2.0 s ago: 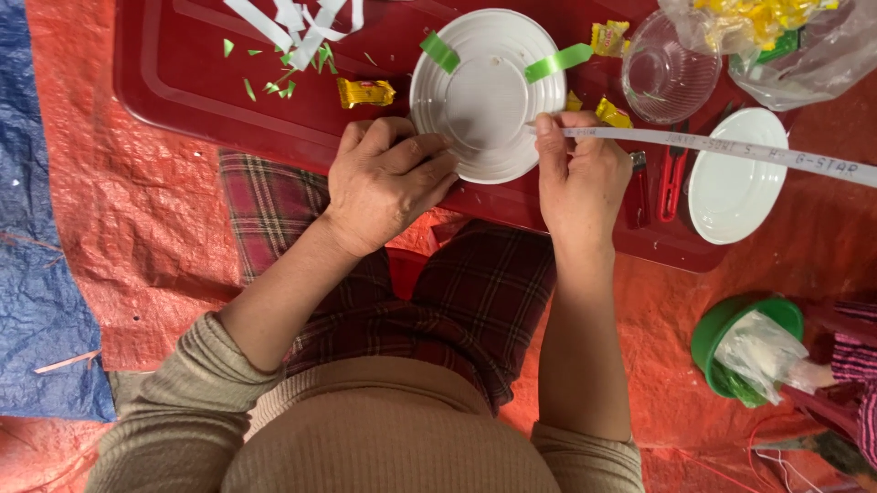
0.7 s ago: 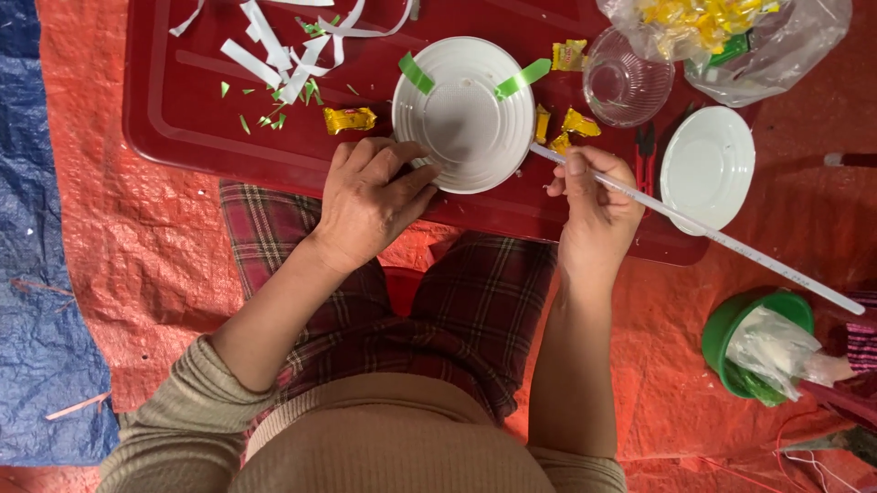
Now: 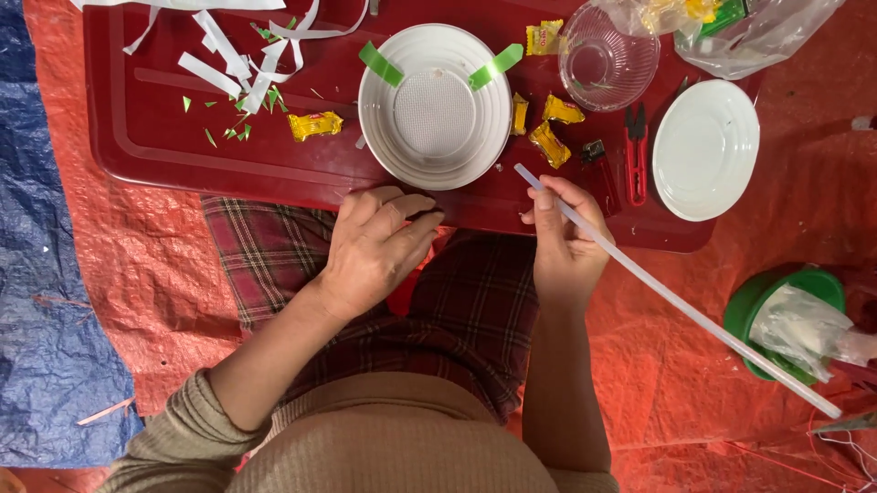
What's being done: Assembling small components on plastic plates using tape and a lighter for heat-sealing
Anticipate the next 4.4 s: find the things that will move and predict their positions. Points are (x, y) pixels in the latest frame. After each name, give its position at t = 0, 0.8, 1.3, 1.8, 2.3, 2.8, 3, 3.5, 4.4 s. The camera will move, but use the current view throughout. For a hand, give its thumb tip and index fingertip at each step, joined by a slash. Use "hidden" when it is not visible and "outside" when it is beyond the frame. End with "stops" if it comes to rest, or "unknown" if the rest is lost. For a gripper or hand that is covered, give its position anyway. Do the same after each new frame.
long translucent glue stick: (677, 297) (667, 312) (671, 331) (688, 336) (683, 321) (631, 288) (507, 120) (250, 92) (213, 33)
left hand: (437, 223)/(445, 213) (425, 157)/(439, 141) (510, 143)/(525, 125) (517, 157)/(530, 153) (399, 254)/(392, 258) (294, 139)/(272, 114) (282, 130)/(262, 110) (212, 156)/(223, 126) (182, 76)/(175, 50)
right hand: (542, 194)/(541, 181) (549, 233)/(550, 219) (564, 245)/(562, 230) (587, 250)/(586, 235) (579, 238)/(571, 226) (495, 266)/(486, 274) (399, 272)/(409, 275) (221, 210)/(244, 217) (313, 268)/(310, 249)

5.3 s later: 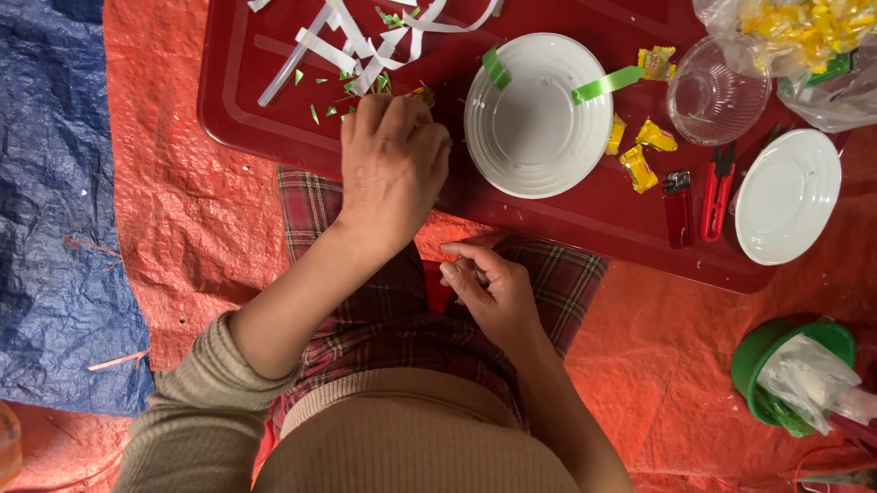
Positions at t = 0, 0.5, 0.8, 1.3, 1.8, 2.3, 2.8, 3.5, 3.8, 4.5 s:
yellow wrapped candy: (639, 168) (639, 168) (630, 165) (633, 169) (615, 174) (625, 169) stops
left hand: (439, 138)/(436, 141) (457, 193)/(460, 179) (453, 161)/(466, 157) (442, 143)/(450, 137) (443, 141)/(459, 124) (438, 142)/(453, 126) (420, 144)/(437, 123) (412, 151)/(424, 129) (444, 127)/(460, 100) (479, 121)/(498, 96)
right hand: (444, 273)/(442, 252) (490, 249)/(488, 232) (644, 186)/(659, 178) (638, 182)/(653, 180) (631, 182)/(638, 174) (761, 125)/(777, 116) outside outside (870, 17)/(852, 20) (853, 18)/(847, 6)

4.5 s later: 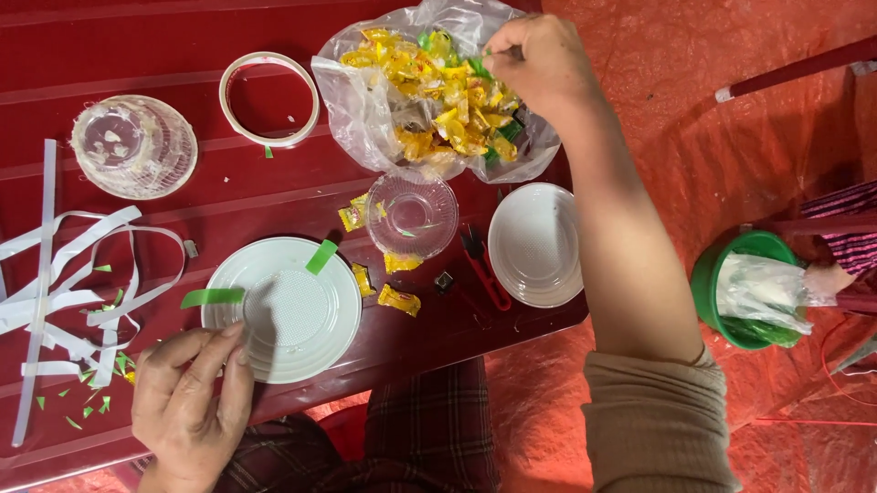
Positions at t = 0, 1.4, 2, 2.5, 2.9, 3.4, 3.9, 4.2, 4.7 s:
green ribbon strip: (478, 64) (353, 243) (331, 303) (345, 362) (357, 354) (355, 331) (229, 437) (138, 463) (157, 445)
small translucent glue piece: hidden (232, 348) (232, 348) (232, 348) (232, 348) (232, 348) (232, 348) (232, 348) (214, 364)
left hand: (240, 344)/(230, 328) (324, 274)/(352, 258) (303, 323)/(305, 308) (353, 394)/(358, 381) (357, 393)/(362, 382) (317, 416)/(322, 396) (236, 439)/(247, 433) (137, 461)/(146, 460) (175, 444)/(179, 436)
right hand: (499, 61)/(488, 56) (562, 73)/(558, 61) (491, 132)/(482, 115) (348, 353)/(331, 350) (358, 355)/(349, 352) (364, 347)/(369, 326) (245, 447)/(251, 434) (197, 382)/(194, 370) (197, 366)/(197, 371)

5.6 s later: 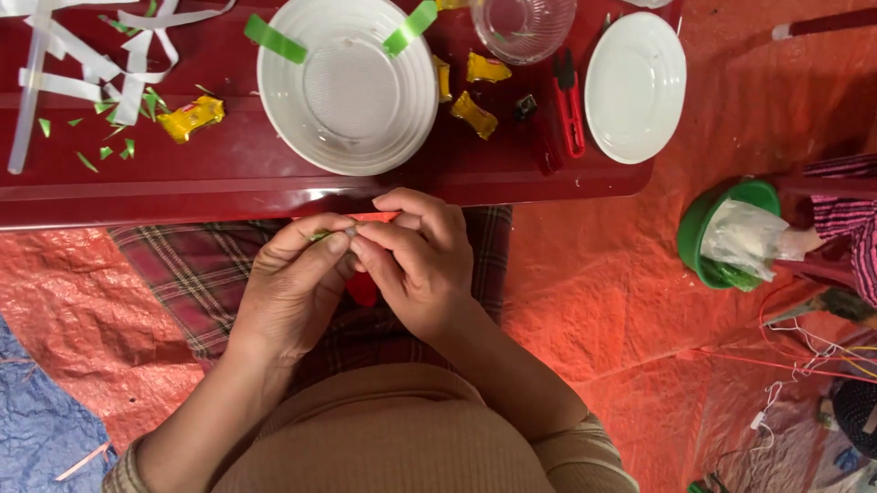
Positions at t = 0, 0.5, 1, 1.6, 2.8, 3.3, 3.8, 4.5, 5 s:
green ribbon strip: (323, 236) (324, 242) (307, 221) (314, 229) (342, 248) (344, 241) (373, 133) (399, 141) (402, 147)
red lighter: (539, 134) (539, 134) (536, 132) (421, 213) (413, 238) (433, 230) (537, 168) (541, 148) (542, 150)
small translucent glue piece: (351, 230) (333, 231) (340, 208) (367, 207) (389, 224) (382, 217) hidden hidden hidden
left hand: (341, 240)/(346, 223) (331, 235)/(338, 220) (332, 219)/(335, 196) (358, 224)/(351, 204) (380, 240)/(378, 228) (377, 229)/(376, 218) (380, 135)/(388, 127) (389, 135)/(405, 125) (389, 139)/(408, 131)
right hand: (355, 233)/(356, 221) (506, 148)/(522, 124) (528, 142)/(545, 120) (416, 234)/(403, 193) (410, 214)/(409, 250) (439, 198)/(418, 236) (532, 176)/(543, 150) (521, 150)/(548, 137) (519, 147)/(546, 137)

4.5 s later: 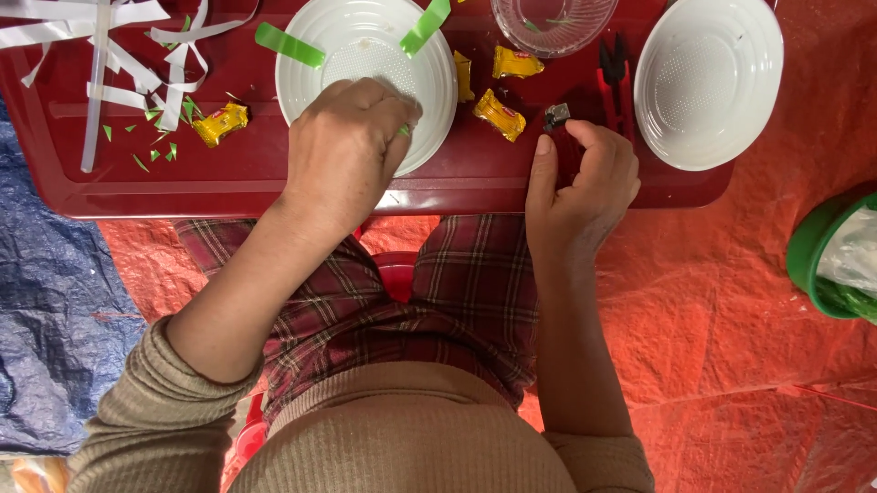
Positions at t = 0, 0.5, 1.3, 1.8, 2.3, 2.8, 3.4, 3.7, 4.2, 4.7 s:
white plastic plate with green ribbons: (366, 82) (366, 82) (370, 89) (372, 90) (372, 93) (362, 105) (363, 104) (361, 95) stops
green ribbon strip: (404, 131) (408, 138) (417, 134) (398, 127) (384, 113) (401, 134) (391, 126) (382, 123) (395, 131) (394, 149)
left hand: (394, 125)/(410, 115) (395, 130)/(412, 121) (400, 131)/(415, 116) (391, 134)/(409, 124) (399, 120)/(406, 113) (391, 135)/(413, 127) (387, 136)/(402, 127) (390, 139)/(400, 125) (394, 162)/(401, 154) (378, 198)/(385, 184)
right hand: (542, 140)/(571, 125) (537, 137)/(569, 125) (435, 153)/(452, 129) (432, 154)/(445, 131) (433, 154)/(446, 132) (434, 155)/(442, 132) (433, 152)/(445, 128) (424, 147)/(437, 124) (427, 140)/(437, 135) (415, 150)/(415, 136)

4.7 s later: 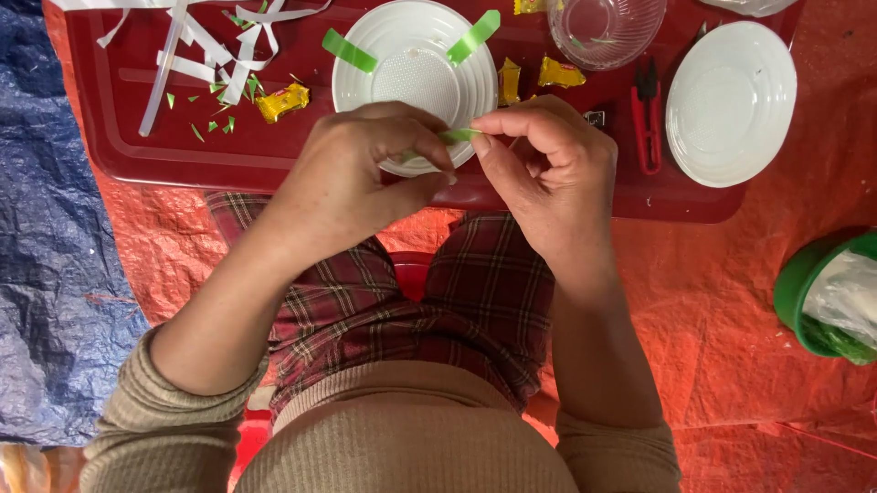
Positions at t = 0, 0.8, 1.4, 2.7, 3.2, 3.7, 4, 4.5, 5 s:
green ribbon strip: (455, 137) (466, 124) (457, 129) (455, 129) (466, 132) (480, 130) (457, 129) (459, 130) (471, 130)
left hand: (432, 182)/(442, 169) (432, 224)/(422, 225) (436, 204)/(422, 214) (435, 207)/(423, 217) (439, 206)/(428, 211) (437, 206)/(432, 208) (436, 209)/(425, 217) (437, 211)/(425, 212) (432, 223)/(418, 226)
right hand: (473, 140)/(478, 126) (484, 122)/(475, 102) (475, 124)/(476, 113) (469, 123)/(468, 121) (486, 109)/(475, 102) (464, 141)/(457, 121) (471, 123)/(459, 113) (470, 124)/(466, 111) (500, 133)/(497, 103)

